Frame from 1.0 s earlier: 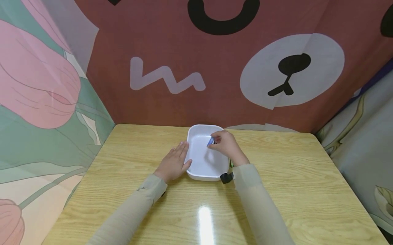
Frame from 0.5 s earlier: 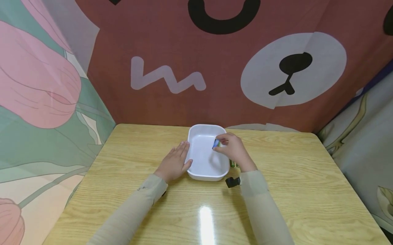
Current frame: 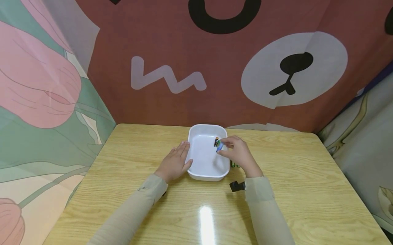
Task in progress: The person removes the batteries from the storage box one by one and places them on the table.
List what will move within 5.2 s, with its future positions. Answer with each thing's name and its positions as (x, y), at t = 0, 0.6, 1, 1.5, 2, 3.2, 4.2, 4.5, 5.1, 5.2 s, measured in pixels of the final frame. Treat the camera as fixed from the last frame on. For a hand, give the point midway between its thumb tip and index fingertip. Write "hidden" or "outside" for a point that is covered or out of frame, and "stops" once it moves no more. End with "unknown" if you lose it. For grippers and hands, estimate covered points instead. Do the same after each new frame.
blue battery: (220, 147) (227, 149) (233, 151) (240, 152) (246, 154) (251, 162) stops
right hand: (221, 147) (228, 149) (233, 150) (241, 151) (248, 153) (253, 161) (253, 162) (253, 163) (253, 158) (253, 156)

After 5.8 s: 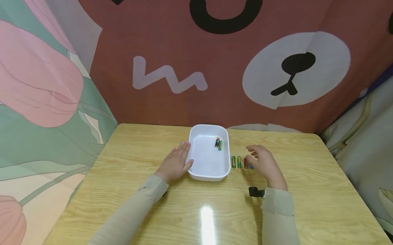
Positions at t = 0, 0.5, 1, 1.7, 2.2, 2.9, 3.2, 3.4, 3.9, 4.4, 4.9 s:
right hand: (248, 151) (240, 148) (229, 142) (221, 137) (216, 135) (215, 137) (217, 141) (217, 141) (217, 138) (215, 143) (211, 142)

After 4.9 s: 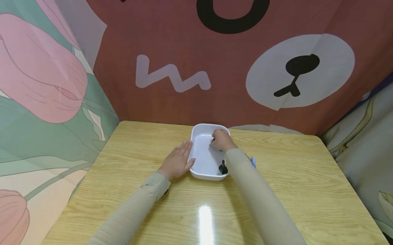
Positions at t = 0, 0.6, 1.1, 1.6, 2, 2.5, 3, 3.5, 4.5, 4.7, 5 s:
black and copper battery: (212, 141) (213, 139) (215, 137) (218, 138) (221, 141) (228, 143) (237, 146) (246, 148) (258, 153) (260, 155) (262, 158)
right hand: (213, 141) (212, 139) (215, 137) (218, 138) (220, 141) (227, 143) (237, 145) (245, 147) (258, 153) (260, 155) (262, 156)

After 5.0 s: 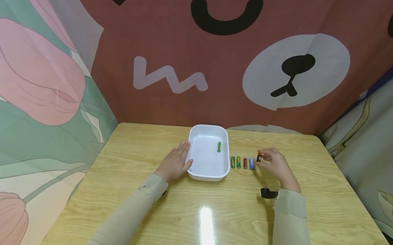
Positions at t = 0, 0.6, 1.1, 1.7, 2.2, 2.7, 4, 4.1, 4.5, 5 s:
right hand: (260, 157) (259, 162) (258, 164) (258, 163) (259, 164) (259, 162) (243, 150) (240, 149) (230, 147) (220, 145)

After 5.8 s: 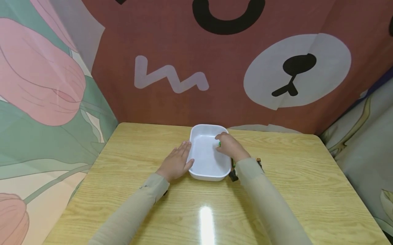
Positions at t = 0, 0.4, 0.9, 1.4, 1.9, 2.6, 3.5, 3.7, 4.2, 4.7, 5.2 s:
green and gold battery: (219, 144) (218, 146) (217, 147) (215, 149) (213, 146) (214, 143) (221, 144) (223, 144) (233, 146) (244, 148) (250, 151)
right hand: (218, 144) (220, 147) (220, 148) (218, 150) (215, 146) (215, 143) (222, 144) (225, 144) (233, 146) (245, 148) (253, 151)

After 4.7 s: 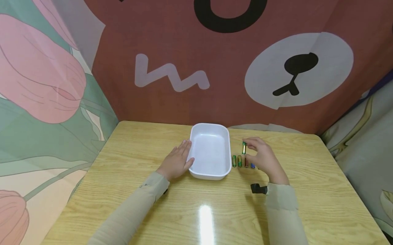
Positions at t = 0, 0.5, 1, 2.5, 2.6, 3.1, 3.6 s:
green and gold battery: (244, 148) (251, 151) (257, 153) (265, 164) stops
right hand: (246, 147) (253, 150) (259, 152) (269, 163) stops

